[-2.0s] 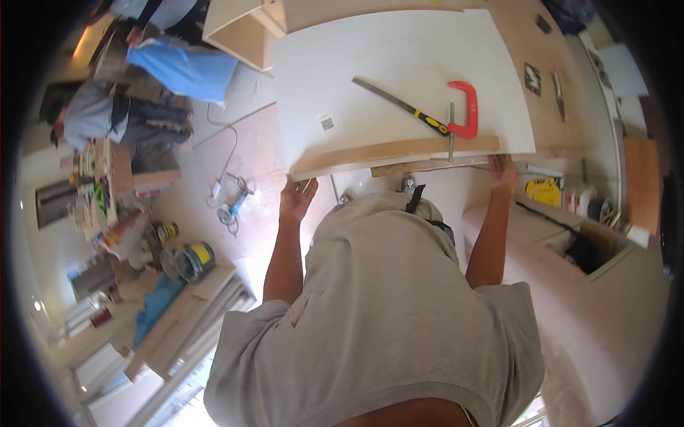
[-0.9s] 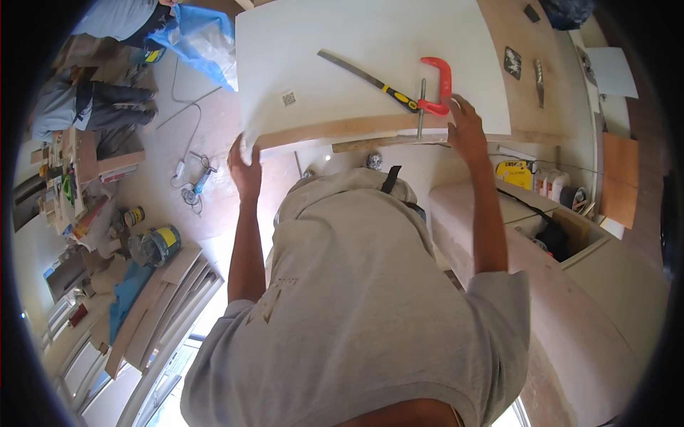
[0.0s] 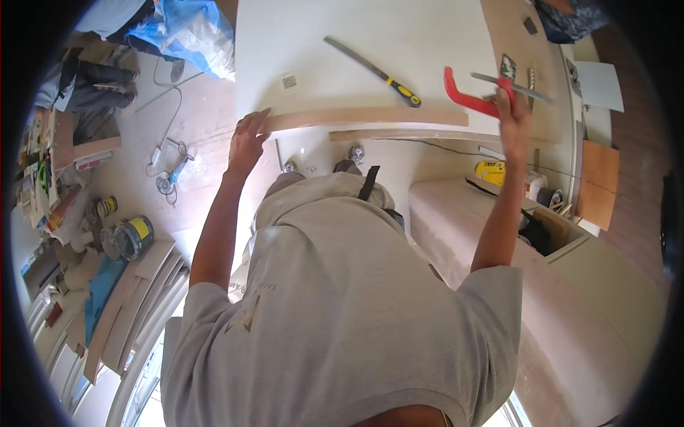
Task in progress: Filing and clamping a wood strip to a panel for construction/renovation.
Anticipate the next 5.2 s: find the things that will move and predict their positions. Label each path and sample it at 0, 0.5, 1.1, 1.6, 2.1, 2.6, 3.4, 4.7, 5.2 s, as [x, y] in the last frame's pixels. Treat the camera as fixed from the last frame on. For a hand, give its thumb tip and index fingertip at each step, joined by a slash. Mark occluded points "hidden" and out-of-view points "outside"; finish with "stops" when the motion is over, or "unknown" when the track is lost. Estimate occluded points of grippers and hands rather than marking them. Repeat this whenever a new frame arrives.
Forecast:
red C-clamp: [477, 101] [328, 170] [302, 151] [321, 142] [336, 140] [312, 141] [309, 136] [311, 133] [316, 133]
long wood strip: [366, 115] [336, 120] [285, 123] stops
left hand: [268, 132]/[272, 109] [266, 133]/[266, 110] [287, 148]/[298, 137] [313, 132]/[318, 126] [307, 132]/[313, 122] [300, 133]/[309, 122] [303, 124]/[309, 115] [317, 129]/[314, 117] [308, 122]/[311, 116]
right hand: [503, 95]/[500, 90] [328, 147]/[338, 144] [298, 123]/[312, 127] [294, 121]/[313, 125] [281, 153]/[298, 145] [280, 122]/[296, 115] [283, 113]/[278, 98] [289, 116]/[277, 96] [278, 107]/[286, 91]

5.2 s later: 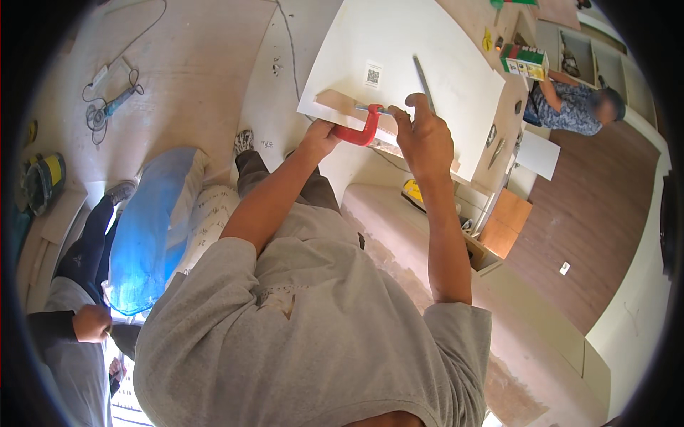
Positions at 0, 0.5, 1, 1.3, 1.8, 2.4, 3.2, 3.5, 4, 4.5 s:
right hand: [396, 112]/[414, 105] [409, 127]/[414, 110] [412, 135]/[405, 125] [406, 138]/[407, 126] [394, 146]/[402, 125] [382, 107]/[401, 111] [413, 90]/[409, 96] [402, 122]/[407, 110] [397, 122]/[394, 109] [382, 109]/[395, 128]

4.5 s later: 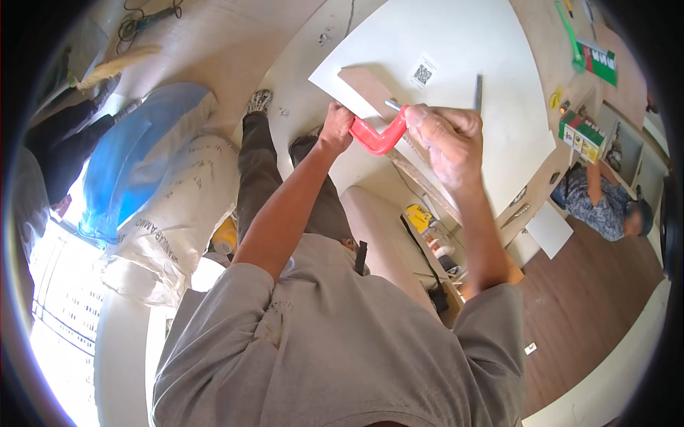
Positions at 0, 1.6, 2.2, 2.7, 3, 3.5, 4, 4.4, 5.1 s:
metal file with yellow and black handle: [478, 100] hidden [459, 108] [506, 145] [565, 193] [605, 201] [535, 57] outside hidden
left hand: [359, 95]/[366, 93] [265, 126]/[266, 116] [153, 168]/[155, 155] [593, 37]/[628, 93] unknown
right hand: [416, 109]/[423, 143] [415, 178]/[431, 165] [453, 143]/[465, 146] [484, 177]/[493, 180] [519, 248]/[528, 256] [555, 186]/[548, 191] [481, 52]/[476, 55] outside/[509, 0] outside

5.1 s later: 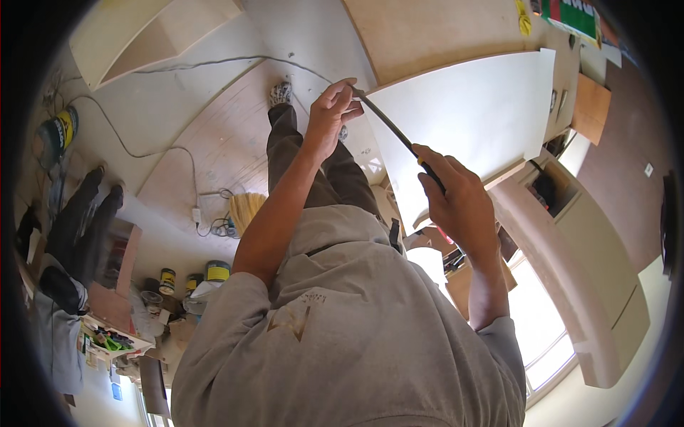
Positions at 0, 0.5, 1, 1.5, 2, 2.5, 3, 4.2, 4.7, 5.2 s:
metal file with yellow and black handle: [398, 133] [398, 128] [396, 130] [399, 117] [402, 111] [403, 114] [398, 110] [397, 121] [398, 121] [372, 101]
left hand: [347, 86]/[359, 85] [350, 87]/[357, 88] [338, 92]/[345, 86] [346, 89]/[353, 90] [348, 91]/[354, 93] [350, 92]/[355, 93] [348, 92]/[353, 92] [348, 91]/[353, 88] [345, 89]/[351, 88] [333, 76]/[336, 76]
right hand: [429, 177]/[421, 147] [425, 184]/[418, 147] [420, 177]/[422, 154] [421, 171]/[418, 141] [434, 174]/[430, 140] [434, 174]/[430, 141] [417, 162]/[414, 130] [418, 179]/[415, 144] [422, 184]/[419, 144] [389, 155]/[386, 124]

